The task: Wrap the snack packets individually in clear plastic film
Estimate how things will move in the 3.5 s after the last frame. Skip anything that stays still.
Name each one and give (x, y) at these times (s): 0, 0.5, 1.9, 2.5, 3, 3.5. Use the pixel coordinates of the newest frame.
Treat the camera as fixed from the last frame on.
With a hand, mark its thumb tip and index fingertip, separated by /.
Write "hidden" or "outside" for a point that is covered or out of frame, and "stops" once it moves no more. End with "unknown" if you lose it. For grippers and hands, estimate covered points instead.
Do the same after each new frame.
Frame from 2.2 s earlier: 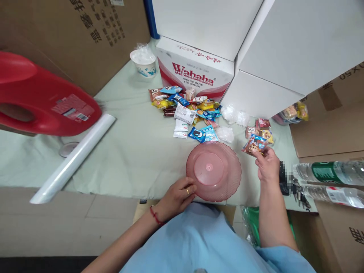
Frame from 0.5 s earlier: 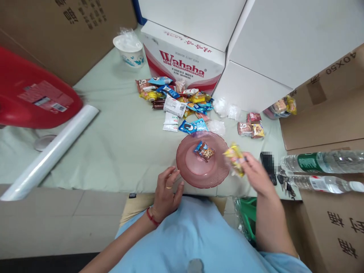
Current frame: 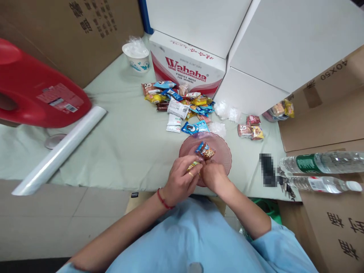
blue and brown snack packet: (205, 151) hidden (193, 146) stops
yellow striped snack packet: (193, 166) hidden (201, 166) stops
brown and white snack packet: (245, 131) (245, 131) (243, 132) (211, 154) stops
left hand: (196, 172)/(205, 165) (214, 157)/(219, 156) (196, 161)/(204, 152) (196, 160)/(203, 152) (202, 162)/(209, 154) (184, 157)/(189, 154)
right hand: (202, 169)/(201, 166) (200, 167)/(197, 161) (244, 128)/(247, 135) (217, 154)/(216, 156) (232, 140)/(229, 141) (248, 134)/(256, 128)

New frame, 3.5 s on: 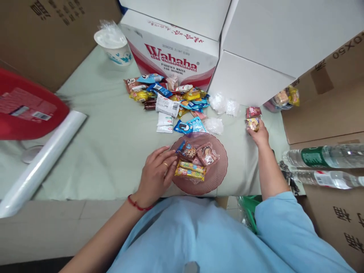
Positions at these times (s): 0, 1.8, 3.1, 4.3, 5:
pink plastic plate: (199, 163) (199, 163) (199, 163) hidden (257, 118)
yellow striped snack packet: (191, 171) (191, 171) (191, 171) hidden (243, 115)
yellow cookie packet: (253, 124) (202, 143) (202, 143) hidden (264, 118)
red snack packet: (253, 112) (253, 113) (209, 171) hidden hidden
left hand: (176, 163)/(181, 159) (191, 158)/(201, 147) (180, 161)/(187, 148) (150, 166)/(151, 154) (149, 166)/(150, 157)
right hand: (248, 128)/(257, 121) (251, 114)/(260, 118) (226, 157)/(226, 147) unknown

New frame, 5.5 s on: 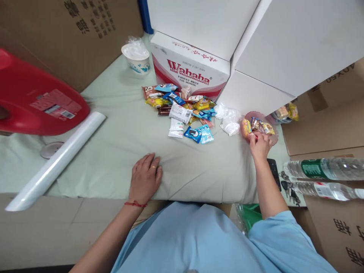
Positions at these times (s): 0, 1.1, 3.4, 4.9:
pink plastic plate: (259, 129) (251, 127) stops
yellow striped snack packet: (247, 127) (240, 121) stops
clear plastic film sheet: hidden (196, 163) (168, 168) (189, 172)
left hand: (160, 168)/(161, 158) (182, 173)/(182, 172) (157, 173)/(159, 173) (175, 168)/(167, 163)
right hand: (253, 134)/(254, 133) (203, 161)/(204, 162) (247, 124)/(243, 124) (210, 166)/(209, 167)

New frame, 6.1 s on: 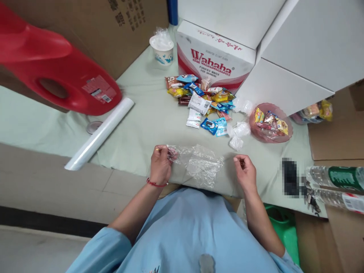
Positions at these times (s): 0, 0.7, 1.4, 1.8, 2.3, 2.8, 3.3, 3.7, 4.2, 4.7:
clear plastic film sheet: (198, 165) (189, 161) (201, 157) (206, 162) (202, 164) stops
blue cookie packet: (209, 126) (209, 126) (209, 126) (209, 126) (209, 126) (206, 123) (201, 142) (196, 154) (200, 155) (198, 157)
left hand: (168, 143)/(166, 149) (161, 135)/(163, 142) (187, 156)/(186, 149) (181, 154)/(182, 152) (189, 154)/(192, 142) (187, 152)/(192, 141) (188, 152)/(193, 142) (186, 153)/(192, 141) (185, 157)/(187, 140) (185, 158)/(186, 142)
right hand: (235, 159)/(234, 159) (212, 157)/(212, 160) (232, 144)/(233, 142) (242, 161)/(240, 160) (244, 164)/(241, 163) (211, 126)/(210, 121) (201, 144)/(200, 137) (201, 159)/(197, 150) (205, 160)/(200, 151) (191, 87)/(197, 82)

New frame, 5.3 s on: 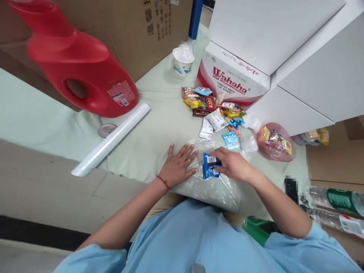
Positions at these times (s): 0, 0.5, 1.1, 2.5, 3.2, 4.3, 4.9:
clear plastic film sheet: (212, 176) (212, 176) (208, 172) (209, 161) (208, 159) (219, 165) (197, 165)
blue cookie packet: (211, 172) (211, 172) (211, 172) (214, 164) (210, 161) (214, 161) hidden
left hand: (197, 169)/(200, 152) (196, 168)/(199, 152) (180, 191)/(194, 181) (213, 174)/(217, 168) (198, 151)/(191, 149) (215, 179)/(224, 169) (198, 186)/(210, 171)
right hand: (216, 167)/(207, 154) (214, 173)/(207, 160) (227, 198)/(222, 194) (218, 156)/(215, 157) (210, 171)/(203, 168) (230, 167)/(230, 167) (200, 157)/(197, 158)

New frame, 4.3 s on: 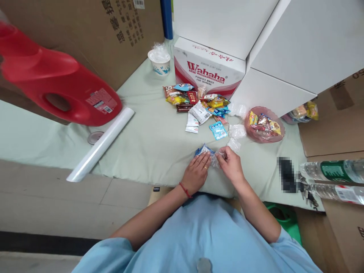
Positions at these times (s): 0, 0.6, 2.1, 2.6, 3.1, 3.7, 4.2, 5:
clear plastic film sheet: (209, 155) (187, 158) (189, 165) (270, 120) (255, 119) stops
blue cookie packet: (203, 152) hidden (189, 165) (270, 120) (255, 119) stops
dark blue snack packet: (203, 152) hidden (189, 165) (270, 120) (255, 119) stops
white paper cup with plastic film: (160, 61) (160, 61) (160, 61) (160, 61) (160, 61) (161, 59) (154, 62) (197, 161)
left hand: (206, 169)/(213, 158) (188, 177)/(197, 161) (195, 176)/(195, 161) (172, 166)/(171, 161) (170, 166)/(172, 161) (162, 75)/(160, 63) (155, 73)/(154, 73) (186, 170)/(193, 165)
right hand: (218, 154)/(218, 155) (187, 150)/(185, 151) (194, 165)/(193, 158) (278, 122)/(280, 114) (258, 116)/(257, 114) (244, 184)/(245, 172) (244, 181)/(245, 170) (198, 159)/(190, 156)

